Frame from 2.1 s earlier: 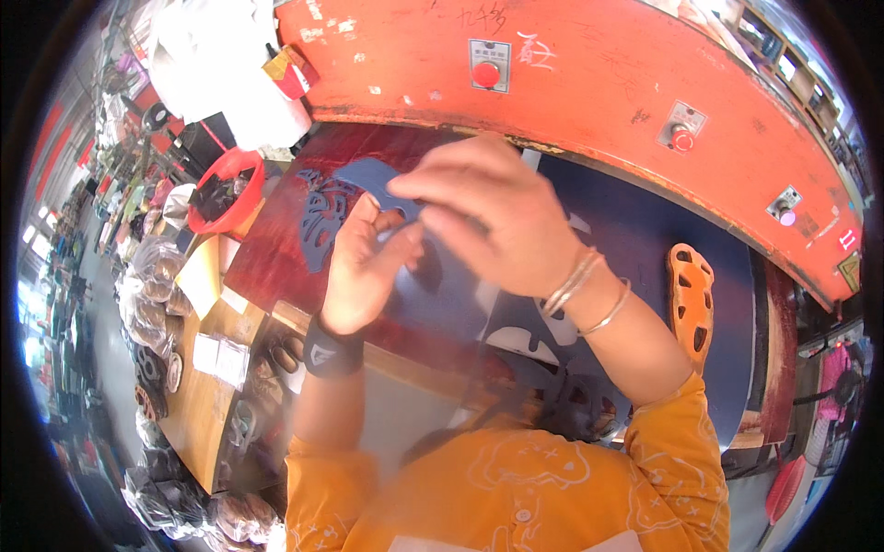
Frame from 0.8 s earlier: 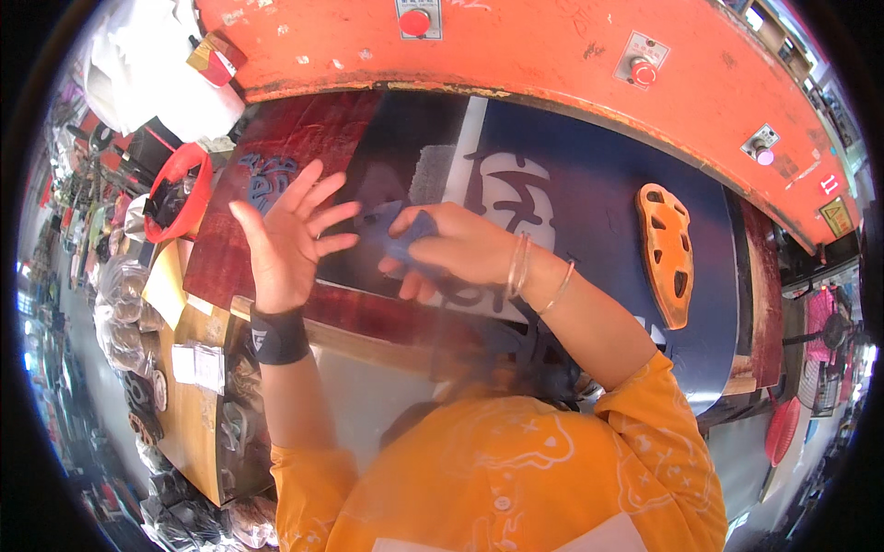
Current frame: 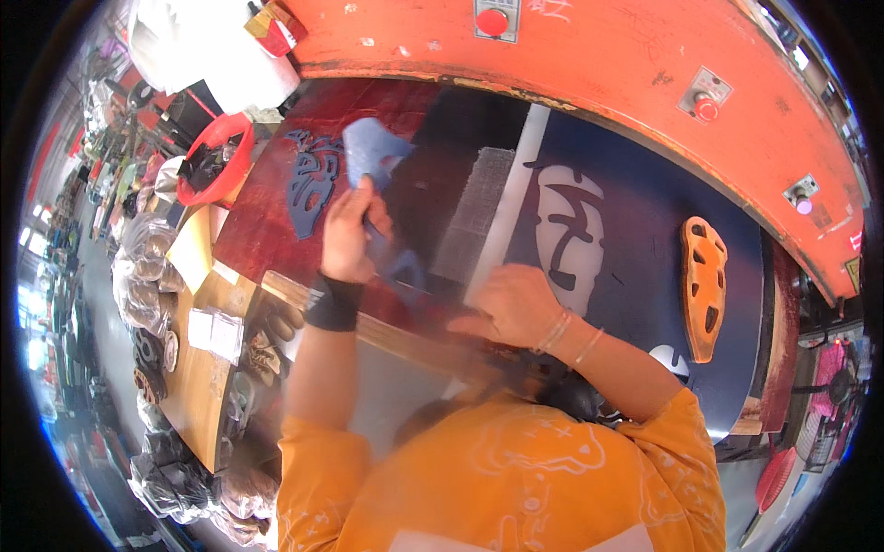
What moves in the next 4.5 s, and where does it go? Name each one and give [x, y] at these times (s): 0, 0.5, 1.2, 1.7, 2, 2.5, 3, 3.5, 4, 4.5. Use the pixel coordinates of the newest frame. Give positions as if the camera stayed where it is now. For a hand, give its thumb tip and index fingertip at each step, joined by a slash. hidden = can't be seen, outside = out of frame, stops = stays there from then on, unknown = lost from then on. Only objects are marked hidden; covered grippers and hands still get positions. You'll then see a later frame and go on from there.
blue cut-out shoe upper piece: [376, 179] [264, 104] [316, 186] hidden hidden hidden hidden hidden hidden hidden
stack of blue cut-out pieces: [312, 179] [312, 179] [312, 179] [313, 178] [295, 163] [389, 229] stops
orange cutting die: [703, 286] [703, 286] [703, 286] [703, 286] [703, 286] [703, 286] [702, 266] stops
large navy material sheet: [633, 255] [633, 255] [633, 255] [633, 255] [633, 255] [633, 255] [633, 255] [628, 272] stops
left hand: [362, 177]/[369, 207] [252, 117]/[256, 101] [283, 200]/[292, 183] [327, 200]/[305, 205] [282, 158]/[288, 154] [389, 281]/[399, 282] [591, 238]/[589, 244] [609, 272]/[617, 265] [608, 275]/[617, 272] [616, 241]/[623, 250]
right hand: [453, 330]/[493, 313] [539, 301]/[547, 300] [544, 301]/[552, 301] [543, 291]/[551, 295] [538, 291]/[545, 294] [675, 286]/[672, 282] [666, 308]/[699, 271] [627, 342]/[648, 290] [697, 254]/[685, 252] [656, 244]/[660, 231]

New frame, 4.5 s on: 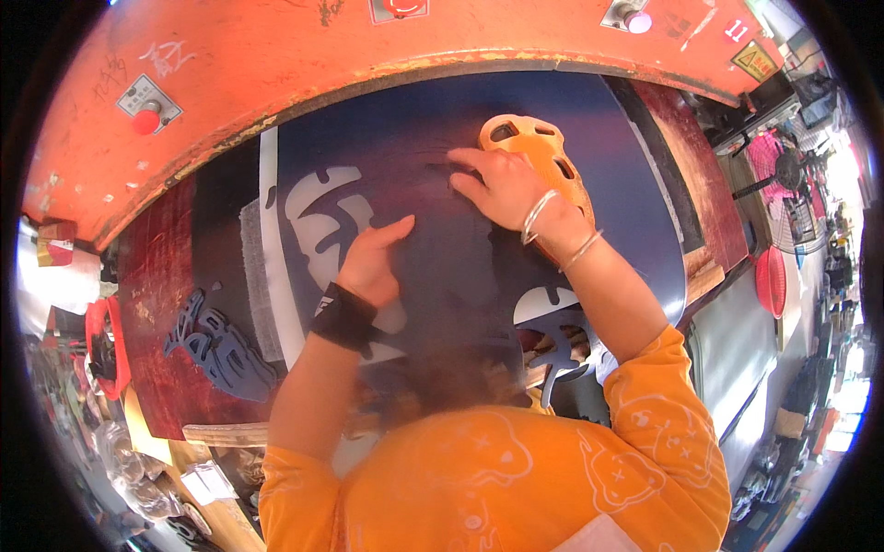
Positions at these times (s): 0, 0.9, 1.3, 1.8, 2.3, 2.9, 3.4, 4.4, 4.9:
orange cutting die: [544, 166] [544, 166] [544, 166] [544, 166] [544, 166] [544, 166] [544, 166] [544, 166] [536, 193]
left hand: [403, 215]/[423, 215] [440, 142]/[436, 139] [354, 156]/[374, 162] [365, 164]/[376, 161] [373, 153]/[382, 131] [341, 260]/[355, 239] [404, 281]/[416, 259] [430, 306]/[433, 260] [414, 277]/[426, 248]
right hand: [455, 184]/[459, 162] [465, 259]/[456, 253] [473, 165]/[465, 139] [392, 166]/[419, 166] [410, 180]/[425, 181] [487, 247]/[472, 218] [436, 266]/[431, 238] [476, 309]/[471, 302] [557, 247]/[575, 200]

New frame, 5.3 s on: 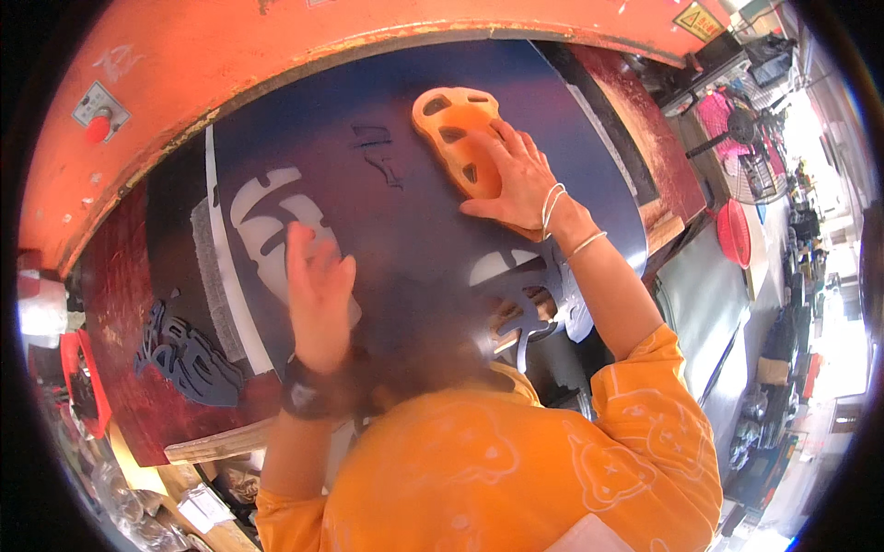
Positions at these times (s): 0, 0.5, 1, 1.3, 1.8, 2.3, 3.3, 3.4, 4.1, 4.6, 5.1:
orange cutting die: [472, 152] [459, 149] [452, 151] [433, 62] [433, 62] [433, 62] [433, 62] [433, 62] [521, 138] [515, 130] [475, 69]
large navy material sheet: [401, 228] [401, 228] [401, 228] [401, 228] [379, 139] [388, 116] [395, 144] [398, 149] [442, 201] [442, 201] [409, 153]
dark red sliding press table with cutting boards: [359, 241] [359, 241] [359, 241] [351, 231] [348, 169] [349, 151] [358, 164] [361, 168] [404, 222] [404, 222] [384, 157]
left hand: [340, 257]/[311, 223] [432, 284]/[425, 239] [429, 284]/[424, 243] [394, 332]/[391, 326] [345, 236]/[325, 226] [304, 157]/[291, 157] [325, 233]/[317, 236] [325, 236]/[317, 237] [377, 194]/[373, 161] [375, 190]/[369, 158] [389, 266]/[396, 258]
right hand: [471, 207]/[477, 135] [460, 200]/[449, 138] [459, 201]/[452, 141] [521, 213]/[532, 162] [552, 30]/[582, 12] [577, 38]/[603, 34] [583, 128]/[594, 112] [578, 120]/[592, 99] [535, 186]/[512, 121] [525, 182]/[518, 126] [542, 85]/[549, 67]

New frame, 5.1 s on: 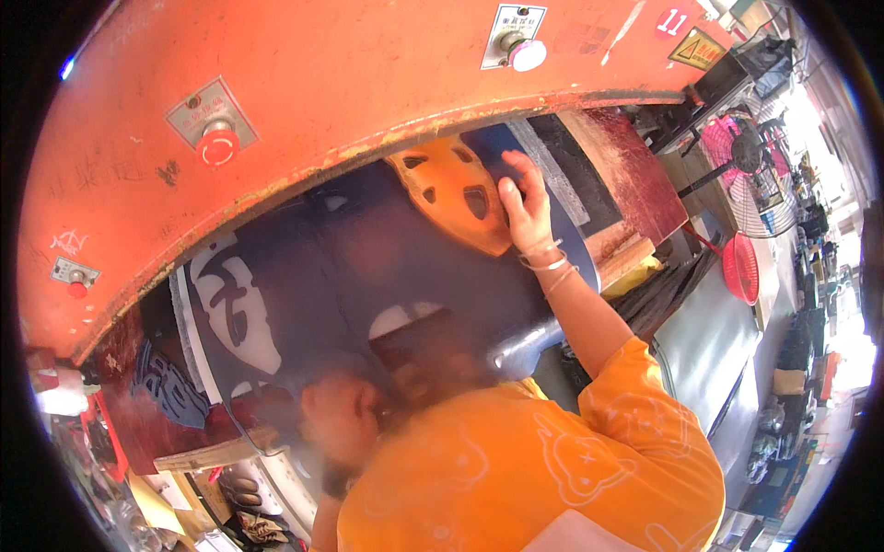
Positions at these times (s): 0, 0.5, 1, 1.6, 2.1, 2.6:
orange cutting die: [453, 190] [453, 190] [453, 190] [453, 190] [461, 227] [611, 272]
large navy material sheet: [366, 276] [390, 223] [402, 213] [398, 244] [429, 299] [429, 299]
dark red sliding press table with cutting boards: [338, 290] [354, 242] [358, 232] [379, 262] [448, 344] [448, 344]
left hand: [353, 398]/[358, 393] [303, 311]/[308, 298] [286, 290]/[291, 279] [318, 352]/[325, 340] [424, 313]/[411, 269] [437, 332]/[428, 292]
right hand: [506, 183]/[516, 155] [510, 46]/[566, 20] [547, 181]/[550, 181] [567, 219]/[564, 210] [466, 299]/[464, 235] [632, 285]/[607, 250]

